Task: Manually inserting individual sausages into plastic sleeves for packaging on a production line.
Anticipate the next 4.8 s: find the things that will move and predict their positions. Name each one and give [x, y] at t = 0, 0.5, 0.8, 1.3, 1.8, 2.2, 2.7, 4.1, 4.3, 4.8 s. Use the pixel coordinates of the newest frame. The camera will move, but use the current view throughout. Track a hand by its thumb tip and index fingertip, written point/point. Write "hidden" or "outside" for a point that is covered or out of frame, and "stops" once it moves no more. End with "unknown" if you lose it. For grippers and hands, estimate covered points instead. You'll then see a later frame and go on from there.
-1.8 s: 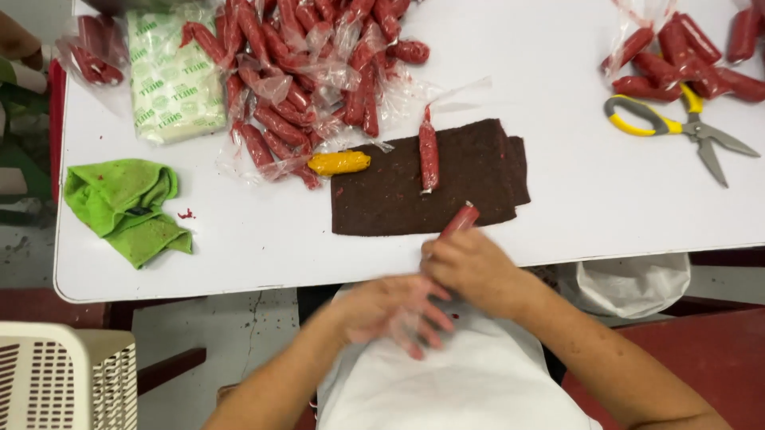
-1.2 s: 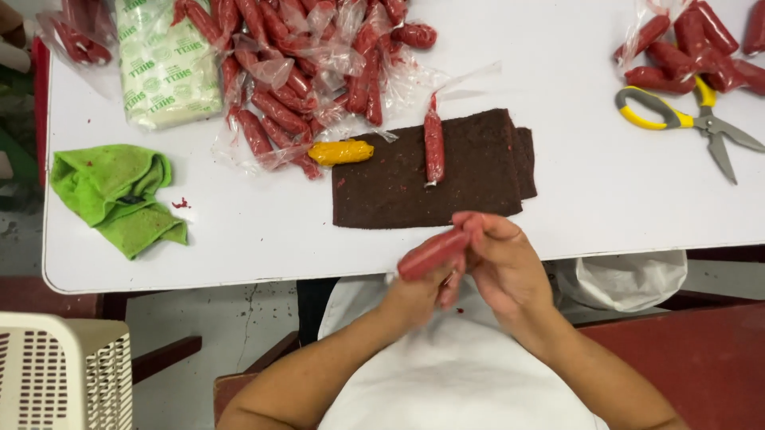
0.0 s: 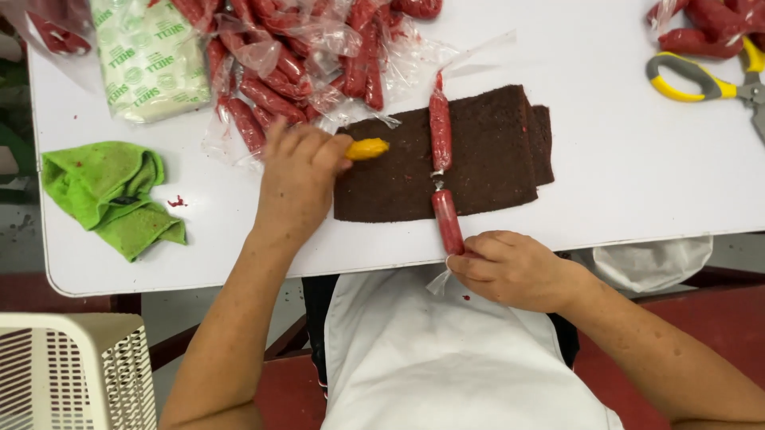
yellow wrapped pricking tool: [362, 149] [348, 148] [338, 147] [323, 146] stops
red sausage in plastic sleeve: [447, 221] [448, 239] [450, 220] [469, 198] [455, 173] [495, 188] [725, 62] stops
red sausage in plastic sleeve: [440, 131] [440, 131] [440, 131] [440, 131] [440, 131] [440, 131] [442, 135] [442, 257] [449, 320] [403, 208]
left hand: [351, 161]/[350, 147] [436, 221]/[447, 215] [429, 216]/[446, 204] [475, 238]/[470, 192] [465, 193]/[439, 148] [494, 49]/[499, 58] [471, 58]/[467, 65] [410, 307]/[415, 307] [406, 284]/[400, 292] [446, 208]/[458, 233]
right hand: [456, 267]/[458, 265] [458, 269]/[459, 271] [468, 265]/[464, 262] [478, 207]/[464, 211] [459, 181]/[479, 148] [500, 139]/[483, 162] [575, 83]/[566, 53] [442, 299]/[434, 305] [471, 318]/[457, 327] [452, 188]/[446, 189]

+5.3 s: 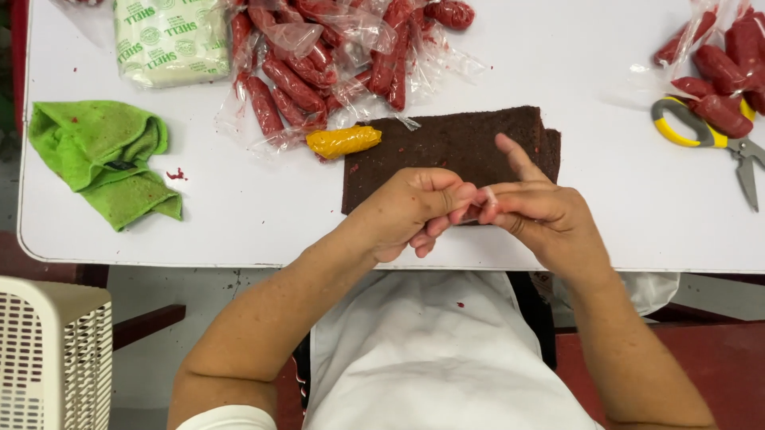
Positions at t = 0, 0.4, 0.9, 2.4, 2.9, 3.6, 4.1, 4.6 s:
red sausage in plastic sleeve: [469, 209] [466, 214] [481, 191] [736, 101] stops
red sausage in plastic sleeve: hidden hidden hidden [456, 132] [453, 178] [453, 171] [471, 190] [423, 215]
left hand: [474, 187]/[462, 216] [476, 260]/[474, 202] [474, 187]/[472, 171] [472, 135]/[451, 68] [512, 124]/[520, 94] [481, 96]/[489, 129] [506, 139]/[511, 164] [369, 281]/[391, 285]
right hand: [486, 219]/[482, 218] [474, 222]/[466, 217] [459, 191]/[492, 169] [509, 64]/[486, 80] [506, 138]/[494, 151] [470, 164]/[465, 171] [467, 185]/[457, 198] [388, 260]/[386, 262]

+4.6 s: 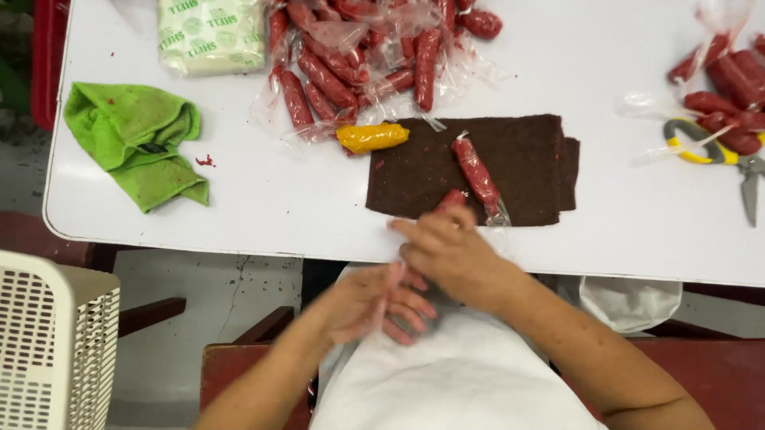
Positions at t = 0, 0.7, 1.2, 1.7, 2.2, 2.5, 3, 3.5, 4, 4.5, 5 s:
red sausage in plastic sleeve: [447, 208] [417, 250] [452, 200] [445, 213] [461, 180] [485, 211] [691, 101] stops
red sausage in plastic sleeve: [476, 174] [476, 174] [476, 174] [476, 174] [476, 174] [476, 174] [476, 174] [502, 193] [533, 196] [520, 168] [515, 155]
left hand: [392, 269]/[411, 276] [448, 243]/[450, 261] [446, 186]/[437, 218] [459, 236]/[441, 207] [470, 184]/[475, 173] [494, 128]/[503, 136] [442, 142]/[452, 108] [544, 136]/[546, 149] [599, 155]/[597, 166] [377, 143]/[363, 118] [479, 160]/[495, 147]
right hand: [410, 250]/[409, 252] [447, 239]/[447, 241] [455, 208]/[451, 203] [452, 220]/[439, 216] [450, 187]/[472, 166] [507, 181]/[481, 202] [528, 216]/[494, 201] [503, 215]/[478, 199] [508, 198]/[501, 196] [571, 148]/[572, 172] [545, 155]/[545, 166]

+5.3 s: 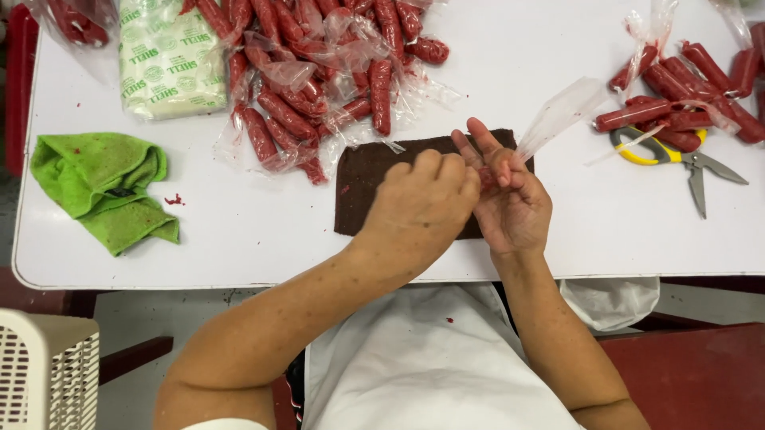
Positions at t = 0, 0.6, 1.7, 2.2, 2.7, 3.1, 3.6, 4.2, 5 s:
red sausage in plastic sleeve: [484, 178] [480, 177] [498, 203] [435, 236] [449, 286] [455, 207] [460, 234] [471, 215] [637, 120]
left hand: [449, 187]/[462, 178] [430, 193]/[448, 177] [526, 188]/[523, 178] [412, 295]/[416, 305] [454, 267]/[465, 275] [477, 236]/[474, 255] [469, 280]/[461, 223] [481, 203]/[491, 197] [426, 15]/[432, 22]
right hand: [509, 177]/[509, 186] [518, 165]/[511, 173] [491, 195]/[489, 184] [423, 287]/[413, 283] [487, 259]/[482, 256] [475, 218]/[471, 220] [464, 245]/[458, 243] [464, 204]/[472, 198] [523, 119]/[516, 89]

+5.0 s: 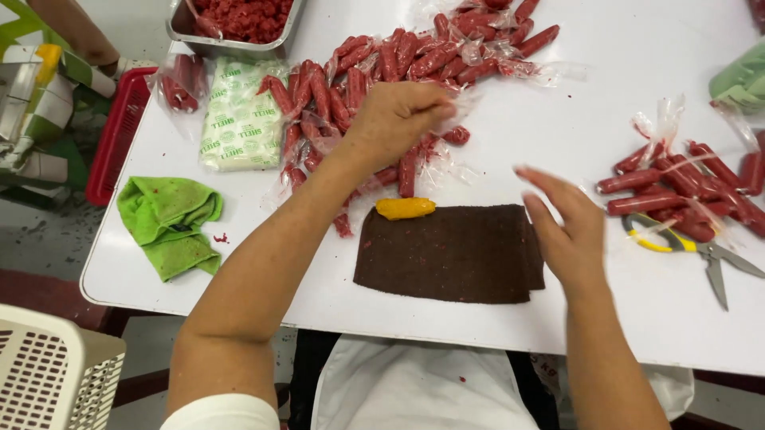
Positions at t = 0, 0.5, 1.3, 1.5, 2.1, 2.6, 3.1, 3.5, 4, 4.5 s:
red sausage in plastic sleeve: [424, 134] [429, 304] [451, 306] [441, 309] [420, 345] [421, 280] [447, 298] [455, 289] [522, 253] [567, 202]
left hand: [450, 112]/[455, 117] [500, 197]/[506, 215] [381, 311]/[415, 293] [415, 366]/[417, 381] [441, 330]/[447, 333] [454, 284]/[452, 303] [467, 328]/[457, 289] [462, 288]/[451, 252] [465, 184]/[481, 179] [492, 144]/[492, 150]
right hand: [528, 197]/[522, 172] [485, 258]/[479, 267] [443, 322]/[438, 314] [429, 363]/[419, 355] [457, 311]/[459, 310] [463, 294]/[460, 297] [464, 307]/[455, 298] [457, 279]/[481, 258] [532, 220]/[520, 232] [489, 183]/[477, 156]

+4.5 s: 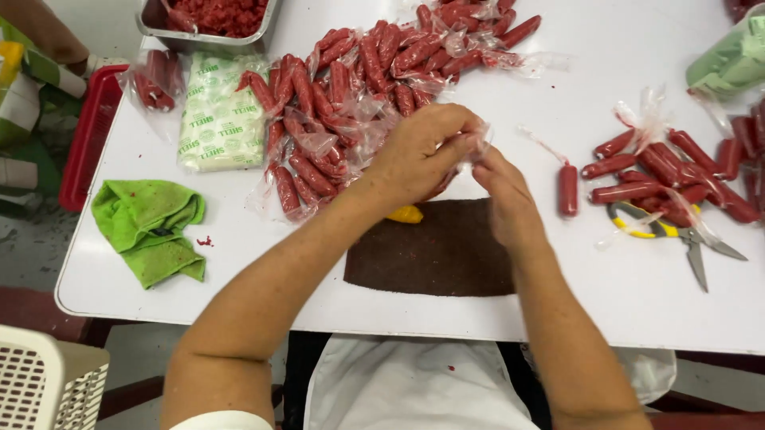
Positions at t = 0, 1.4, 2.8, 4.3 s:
red sausage in plastic sleeve: [442, 179] [432, 166] [445, 336] [474, 270]
left hand: [478, 134]/[479, 140] [451, 176]/[436, 169] [421, 364]/[415, 367] [462, 281]/[446, 242]
right hand: [476, 174]/[463, 148] [597, 158]/[627, 123] [461, 374]/[446, 384] [458, 265]/[476, 244]

